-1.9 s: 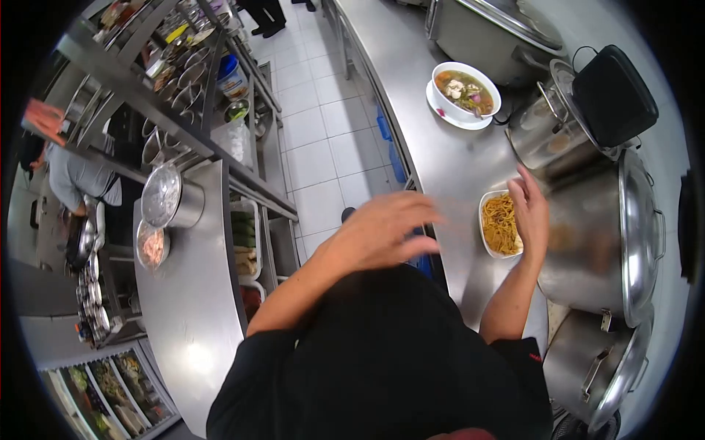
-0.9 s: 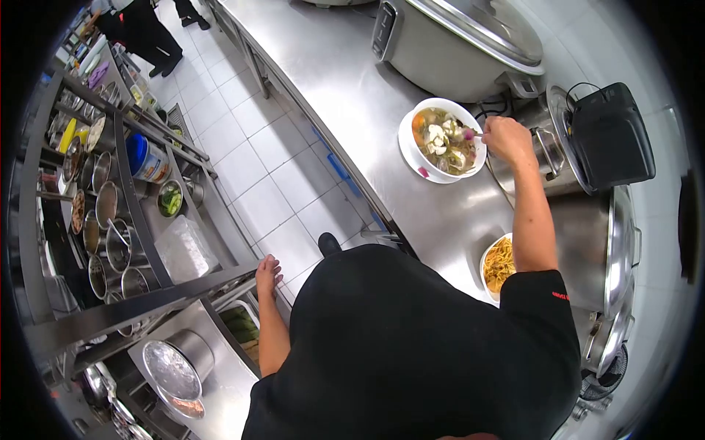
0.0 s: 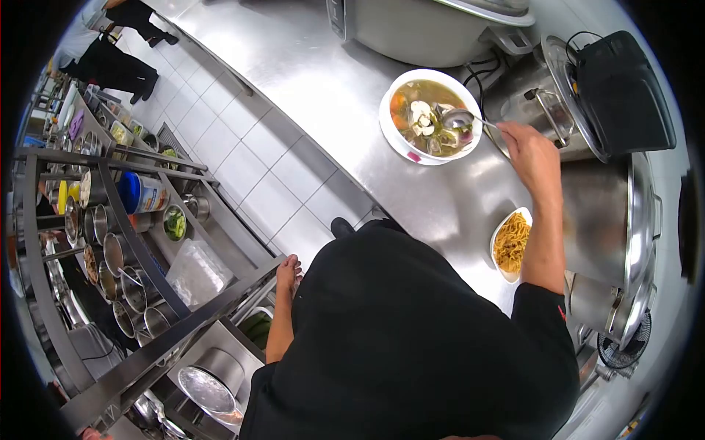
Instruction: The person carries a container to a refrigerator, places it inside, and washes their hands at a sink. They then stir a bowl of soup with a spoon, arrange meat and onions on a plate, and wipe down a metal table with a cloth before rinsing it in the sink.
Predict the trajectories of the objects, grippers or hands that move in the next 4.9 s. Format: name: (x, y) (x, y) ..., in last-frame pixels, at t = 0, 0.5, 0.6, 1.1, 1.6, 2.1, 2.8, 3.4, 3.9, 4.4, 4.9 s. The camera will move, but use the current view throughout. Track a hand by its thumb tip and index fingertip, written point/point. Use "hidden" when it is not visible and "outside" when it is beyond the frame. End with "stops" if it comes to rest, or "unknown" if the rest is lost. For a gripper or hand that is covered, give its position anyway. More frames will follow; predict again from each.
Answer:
metal spoon: (471, 120) (476, 106) (462, 112) (452, 125) (449, 123) (438, 72) (413, 92) (427, 78) (436, 107) (431, 110) (476, 123)
right hand: (509, 133)/(505, 126) (513, 130)/(508, 119) (504, 135)/(497, 123) (493, 136)/(486, 125) (487, 131)/(484, 125) (475, 81)/(471, 77) (442, 82)/(435, 85) (469, 75)/(456, 69) (486, 115)/(472, 106) (468, 122)/(456, 109) (513, 133)/(503, 125)

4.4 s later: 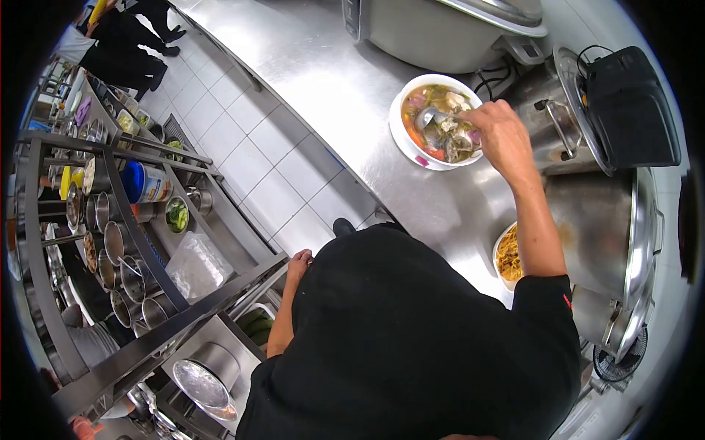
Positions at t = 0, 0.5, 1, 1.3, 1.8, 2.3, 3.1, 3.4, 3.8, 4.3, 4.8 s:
metal spoon: (443, 115) (487, 131) (488, 123) (485, 95) (497, 112) (480, 146) (471, 151) (487, 115) (476, 102) (495, 105) (481, 117)
right hand: (479, 129)/(467, 116) (522, 143)/(513, 134) (521, 141)/(514, 130) (514, 129)/(505, 110) (528, 146)/(518, 127) (515, 163)/(501, 153) (508, 157)/(498, 149) (515, 132)/(515, 126) (497, 125)/(495, 116) (522, 134)/(516, 121) (505, 140)/(500, 129)

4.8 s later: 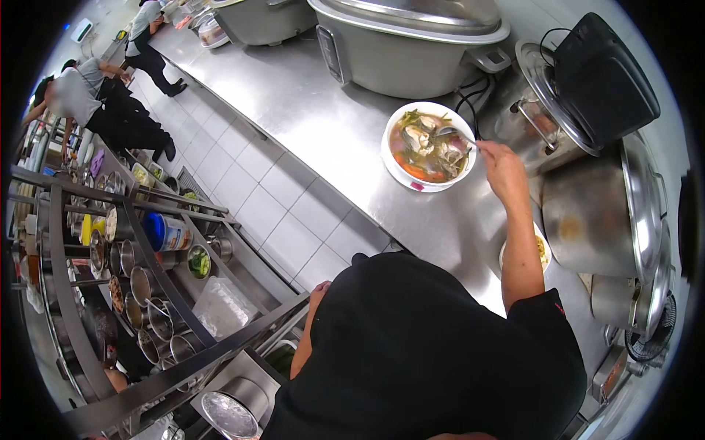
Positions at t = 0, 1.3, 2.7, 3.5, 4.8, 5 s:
metal spoon: (458, 134) (440, 194) hidden hidden hidden hidden
left hand: (329, 281)/(332, 281) (330, 288)/(333, 288) (272, 286)/(276, 289) (204, 231)/(210, 233) (118, 132)/(121, 135) (108, 135)/(110, 137)
right hand: (487, 150)/(481, 141) (301, 221)/(305, 211) (227, 135)/(221, 124) (213, 118)/(212, 116) (149, 106)/(152, 105) (140, 113)/(143, 112)

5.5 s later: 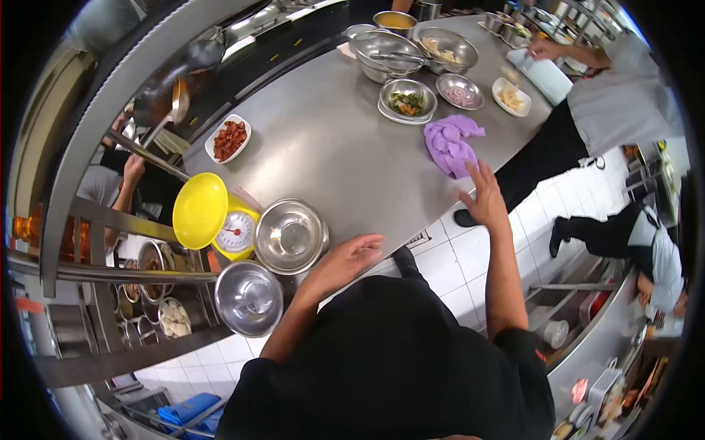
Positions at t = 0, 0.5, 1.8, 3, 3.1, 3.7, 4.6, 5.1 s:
purple cloth: (453, 143) (372, 159) (402, 159) stops
white plate of red meat: (228, 140) (228, 140) (239, 134) (463, 145) stops
shallow steel bowl: (459, 91) (459, 91) (459, 91) (495, 109) (492, 112) (485, 115) (505, 100) (513, 105)
sliced red onions: (458, 95) (458, 95) (458, 95) (491, 110) (487, 114) (480, 127) (470, 144) (465, 145)
left hand: (378, 253)/(380, 238) (401, 200)/(388, 185) (240, 142)/(247, 142) (442, 141)/(437, 129) (466, 122)/(466, 109) (480, 135)/(481, 128) (463, 133)/(464, 132) (458, 147)/(456, 143)
right hand: (458, 192)/(469, 161) (374, 185)/(363, 161) (472, 108)/(480, 115) (510, 101)/(504, 87) (507, 102)/(499, 87) (497, 105)/(487, 90) (516, 98)/(509, 78) (525, 103)/(522, 87)

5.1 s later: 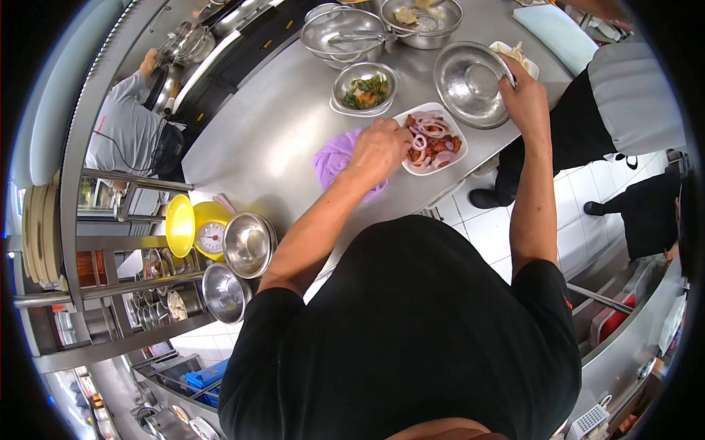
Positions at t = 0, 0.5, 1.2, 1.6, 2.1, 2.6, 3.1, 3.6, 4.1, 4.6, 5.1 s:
shallow steel bowl: (475, 85) (496, 107) (510, 120) (510, 119) (367, 155) (246, 244) stops
pale fried food piece: hidden hidden hidden hidden hidden hidden (470, 119) (477, 114) (526, 67) hidden hidden
left hand: (408, 147)/(407, 141) (450, 171)/(446, 157) (441, 163)/(438, 159) (424, 107)/(423, 101) (331, 174)/(332, 161) (294, 231)/(301, 217) (372, 177)/(354, 155) (363, 172)/(343, 147) stops
right hand: (503, 78)/(499, 54) (521, 98)/(521, 74) (537, 115)/(536, 91) (538, 114)/(537, 90) (390, 132)/(377, 109) (479, 107)/(477, 103) (475, 138)/(472, 133) (488, 115)/(488, 117) (533, 64)/(532, 67) (506, 111)/(506, 122) (466, 150)/(465, 140)

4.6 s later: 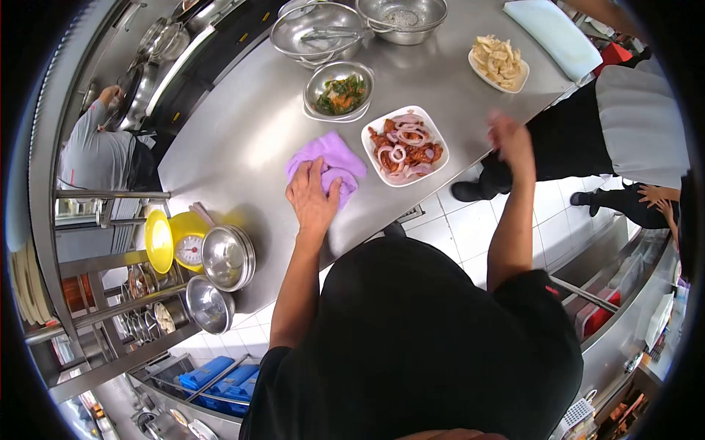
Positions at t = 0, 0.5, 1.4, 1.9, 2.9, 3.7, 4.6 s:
purple cloth: (326, 168) (326, 163) (327, 153) (398, 209) (248, 387) (210, 390) (136, 314)
white plate of red meat: (404, 146) (408, 152) (572, 385) (602, 379) hidden hidden hidden
sliced red onions: (405, 144) (410, 148) (573, 383) hidden hidden hidden hidden
left hand: (338, 182)/(320, 159) (338, 182)/(319, 158) (344, 168)/(339, 149) (398, 233)/(397, 218) (233, 416)/(236, 406) (212, 411)/(213, 409) (162, 382)/(163, 379)
right hand: (492, 116)/(492, 127) (447, 159)/(447, 147) (562, 397)/(563, 395) (602, 332)/(602, 323) (218, 406)/(217, 401) (184, 389)/(186, 390) (113, 323)/(109, 312)

